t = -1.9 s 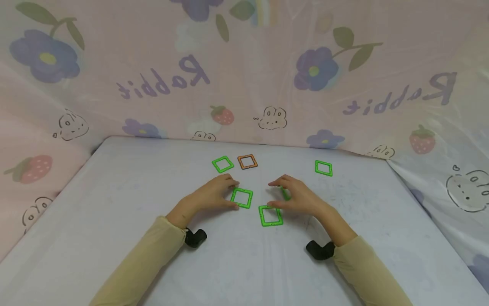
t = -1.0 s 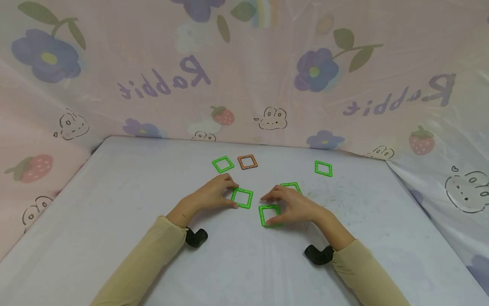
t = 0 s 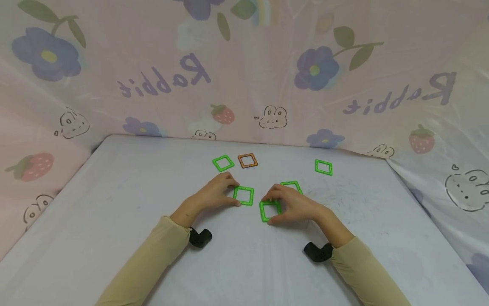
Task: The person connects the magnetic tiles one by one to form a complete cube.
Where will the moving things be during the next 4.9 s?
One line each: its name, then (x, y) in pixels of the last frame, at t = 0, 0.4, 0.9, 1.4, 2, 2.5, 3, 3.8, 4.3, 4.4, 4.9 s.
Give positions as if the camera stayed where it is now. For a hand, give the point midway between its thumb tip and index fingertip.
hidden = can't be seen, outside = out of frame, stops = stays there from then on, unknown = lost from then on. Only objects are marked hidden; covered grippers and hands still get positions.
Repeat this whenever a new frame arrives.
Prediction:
green square magnetic tile: (270, 211) (268, 201) (265, 191) (260, 189) (257, 189) (254, 187) (252, 187) (251, 186) (249, 185) stops
left hand: (242, 196) (243, 195) (244, 195) (244, 195) (242, 195) (240, 196) (238, 198) (238, 202) stops
right hand: (267, 214) (266, 203) (263, 190) (262, 187) (259, 187) (256, 185) (254, 182) stops

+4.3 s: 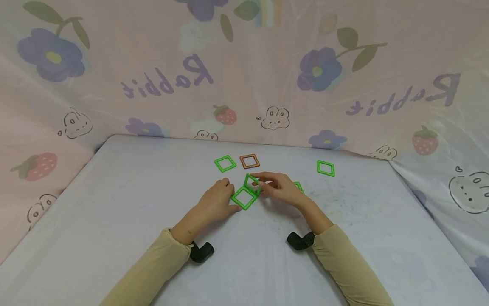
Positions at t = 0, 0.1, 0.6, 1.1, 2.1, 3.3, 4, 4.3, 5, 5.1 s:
left hand: (238, 206) (238, 206) (239, 205) (242, 193) (245, 189) stops
right hand: (257, 181) (256, 181) (254, 180) (253, 179) (255, 168) (240, 161) (229, 160) (226, 162) (231, 166) (232, 166)

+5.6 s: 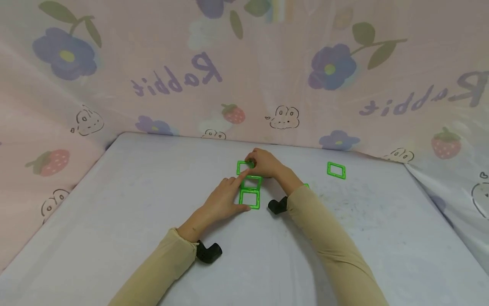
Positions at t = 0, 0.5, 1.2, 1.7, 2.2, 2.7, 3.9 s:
green square magnetic tile: (245, 168) (252, 167) (260, 167) (263, 168) (265, 172) (267, 175) (266, 185)
right hand: (246, 168) (252, 168) (260, 166) (265, 169) (268, 170) (270, 175) (271, 187)

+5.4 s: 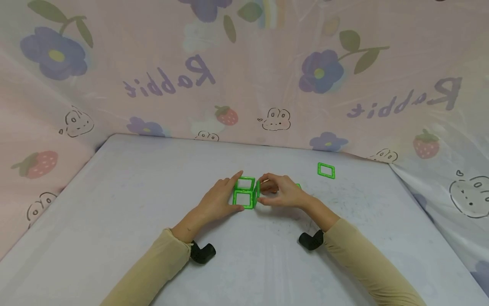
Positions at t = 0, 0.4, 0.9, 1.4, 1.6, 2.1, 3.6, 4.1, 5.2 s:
green square magnetic tile: (257, 193) (255, 194) (255, 193) (255, 191) (256, 190) (256, 188) (255, 183) (251, 181) (251, 181)
left hand: (245, 191) (245, 192) (246, 191) (246, 189) (246, 188) (243, 186) stops
right hand: (260, 193) (259, 192) (258, 189) (259, 187) (261, 185) (261, 185) (265, 186) (262, 186) (268, 183)

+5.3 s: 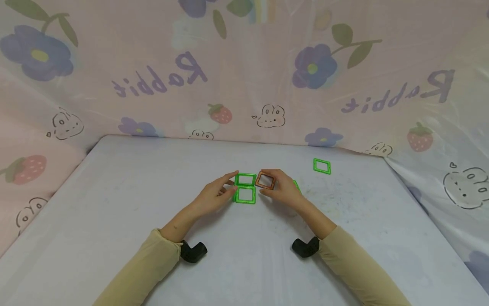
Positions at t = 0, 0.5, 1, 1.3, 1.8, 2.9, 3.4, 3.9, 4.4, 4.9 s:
orange and blue square magnetic tile: (265, 180) (264, 180) (263, 180) (263, 180) (263, 182) (260, 186) stops

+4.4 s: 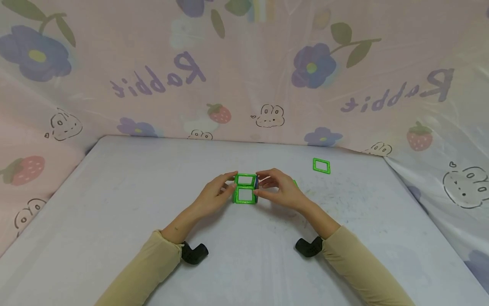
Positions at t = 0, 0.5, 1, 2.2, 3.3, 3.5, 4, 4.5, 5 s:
green square magnetic tile: (235, 188) (235, 188) (234, 189) (240, 195) (247, 196) stops
orange and blue square magnetic tile: (256, 187) (256, 188) (255, 185) (254, 182) (251, 177) stops
right hand: (258, 184) (258, 185) (258, 184) (262, 183) (259, 181) (259, 180) (259, 180) (262, 179) (271, 183)

